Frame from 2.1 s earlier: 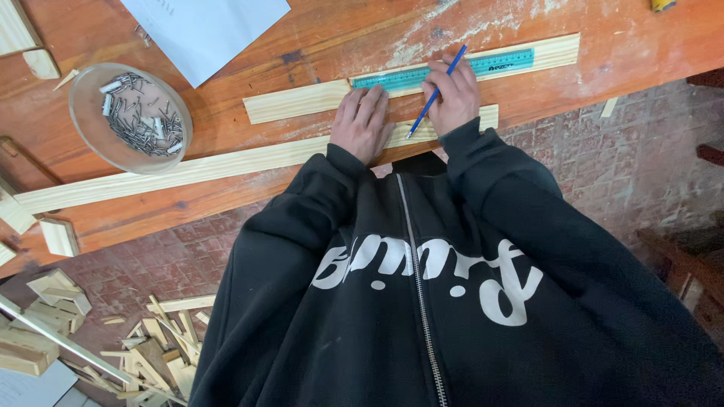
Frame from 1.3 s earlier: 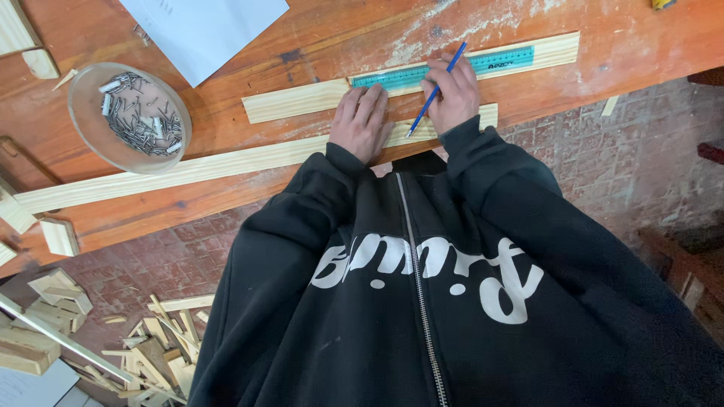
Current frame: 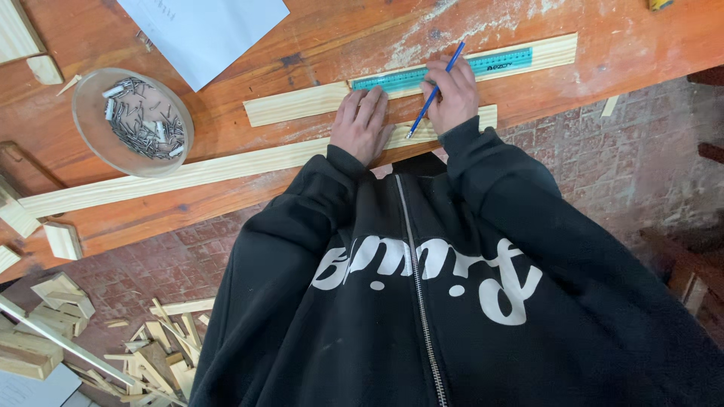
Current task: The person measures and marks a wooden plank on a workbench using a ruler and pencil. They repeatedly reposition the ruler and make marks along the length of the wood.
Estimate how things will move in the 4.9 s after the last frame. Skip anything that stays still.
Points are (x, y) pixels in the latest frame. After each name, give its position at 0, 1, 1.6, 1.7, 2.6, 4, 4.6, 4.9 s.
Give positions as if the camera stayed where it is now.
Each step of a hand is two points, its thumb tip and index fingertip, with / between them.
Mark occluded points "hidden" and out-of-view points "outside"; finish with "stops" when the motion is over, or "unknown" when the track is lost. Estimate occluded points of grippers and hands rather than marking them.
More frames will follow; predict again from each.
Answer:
teal plastic ruler: (441, 72) (440, 80) (413, 79) (414, 71) (447, 18) (465, 16) stops
blue pencil: (436, 90) (442, 81) (451, 79) (465, 71) outside (519, 86) (514, 85) (513, 83)
left hand: (394, 122)/(385, 94) (371, 104)/(371, 76) (367, 73)/(362, 71) (376, 69)/(369, 65) (349, 115)/(342, 87) (446, 96)/(449, 62) stops
right hand: (422, 80)/(425, 76) (437, 83)/(436, 64) (442, 79)/(437, 68) (449, 74)/(447, 62) outside (485, 71)/(490, 67) (482, 69)/(485, 67) (480, 68)/(485, 64)

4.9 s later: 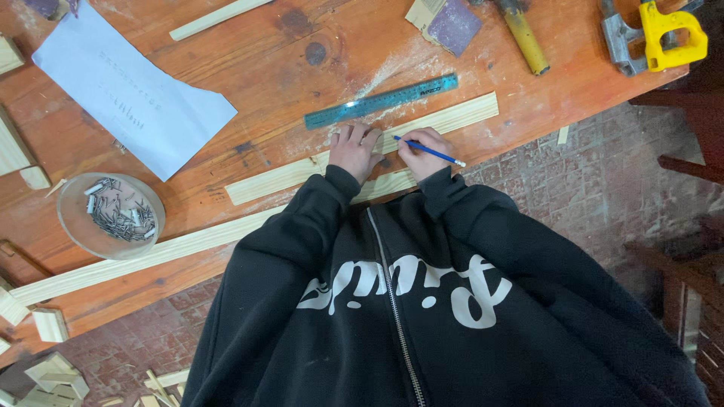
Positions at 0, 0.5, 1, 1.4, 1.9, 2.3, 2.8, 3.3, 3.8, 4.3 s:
blue pencil: (429, 150) (426, 157) (438, 149) (435, 146) (448, 144) (439, 148) (464, 148) (451, 152) (421, 150) (419, 136)
left hand: (380, 159)/(377, 134) (381, 159)/(378, 132) (380, 158)/(377, 132) (379, 159)/(377, 133) (381, 159)/(377, 133) (380, 159)/(377, 132) (380, 161)/(378, 134) (380, 160)/(375, 134) (379, 165)/(364, 131) (340, 165)/(318, 141)
right hand: (400, 140)/(403, 138) (404, 145)/(403, 142) (409, 144)/(410, 139) (405, 144)/(407, 139) (416, 139)/(417, 137) (412, 140)/(412, 136) (432, 135)/(434, 134) (434, 126)/(428, 122) (403, 152)/(408, 135) (400, 143)/(404, 123)

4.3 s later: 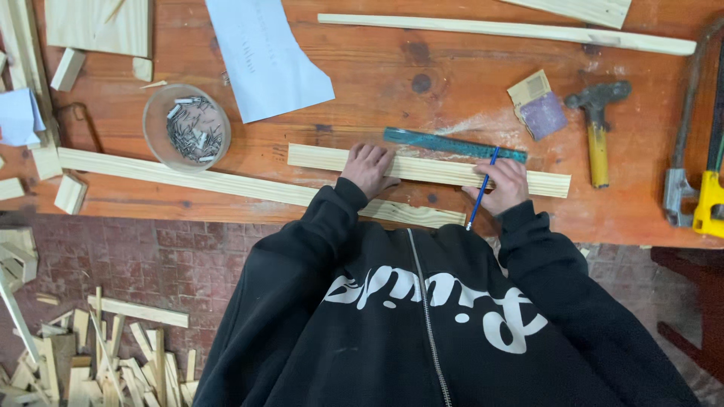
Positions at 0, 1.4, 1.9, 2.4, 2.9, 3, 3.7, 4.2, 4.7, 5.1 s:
teal plastic ruler: (454, 146) (456, 141) (397, 175) stops
blue pencil: (483, 188) (477, 154) (422, 188) (416, 192) (418, 195) (418, 195) (418, 194) (419, 194) (421, 194) (429, 195)
medium-length pine plank: (425, 170) (455, 182) (464, 184) stops
left hand: (399, 181)/(393, 152) (379, 176)/(377, 168) (352, 161)/(345, 155) (345, 172)/(327, 163) (339, 168)/(329, 164) (338, 169)/(328, 165) (335, 167)/(326, 163) (332, 151)/(329, 153) (333, 172)/(324, 170) (334, 172)/(326, 169)
right hand: (463, 186)/(475, 171) (463, 155)/(471, 136) (409, 182)/(410, 167) (408, 181)/(411, 174) (411, 182)/(412, 179) (410, 182)/(412, 179) (410, 181)/(412, 180) (412, 180)/(414, 180) (411, 182)/(416, 180) (418, 183)/(425, 180)

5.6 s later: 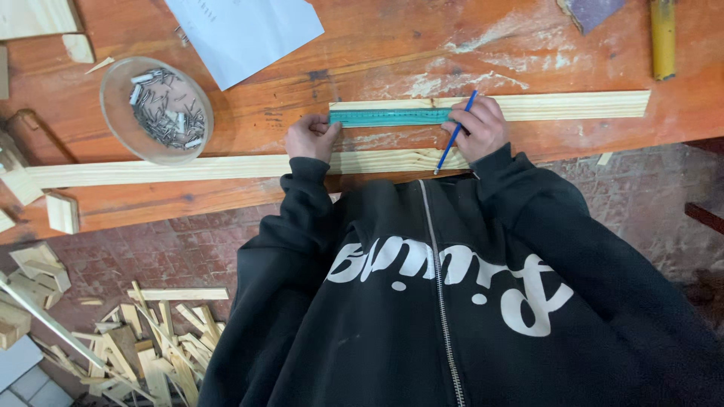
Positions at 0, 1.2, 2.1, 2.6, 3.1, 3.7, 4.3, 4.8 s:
left hand: (337, 126)/(327, 123) (337, 128)/(326, 124) (359, 133)/(357, 116) (359, 134)/(365, 116) (367, 133)/(368, 117) (388, 134)/(395, 113) stops

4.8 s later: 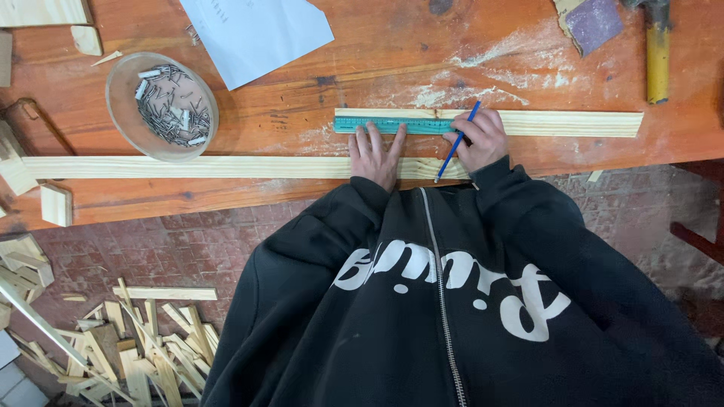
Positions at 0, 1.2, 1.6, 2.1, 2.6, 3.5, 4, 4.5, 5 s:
blue pencil: (457, 141) (485, 114) (484, 115) (484, 114) (484, 114) (484, 114) (480, 115) (498, 115) (451, 127)
right hand: (442, 132)/(452, 125) (444, 117)/(445, 115) (444, 117)/(445, 114) (445, 116)/(445, 114) (445, 116)/(445, 112) (444, 115)/(445, 112) (443, 117)/(444, 113) (456, 96)/(460, 89) (417, 115)/(417, 114)

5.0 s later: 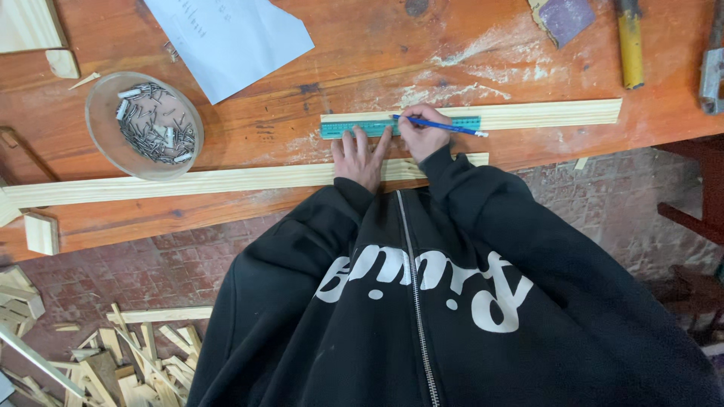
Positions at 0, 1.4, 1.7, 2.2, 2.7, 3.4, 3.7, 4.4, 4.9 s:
teal plastic ruler: (400, 128) (403, 128) (403, 128) (404, 128) (407, 130) (422, 116) (414, 98) (406, 91) (413, 93)
blue pencil: (439, 125) (438, 125) (439, 126) (510, 142) (464, 154) (475, 158) (473, 153) (482, 145) (465, 139)
left hand: (374, 146)/(388, 126) (376, 146)/(388, 127) (375, 145)/(388, 126) (377, 145)/(388, 129) (389, 151)/(388, 156) (401, 140)/(398, 140) (400, 142)/(401, 132) (420, 146)/(429, 105) (411, 151)/(415, 113)
right hand: (404, 116)/(404, 115) (402, 116)/(402, 115) (402, 119)/(403, 118) (500, 100)/(473, 99) (435, 142)/(444, 129) (460, 131)/(456, 131) (461, 126)/(455, 126) (450, 125)/(450, 121) (433, 128)/(437, 125)

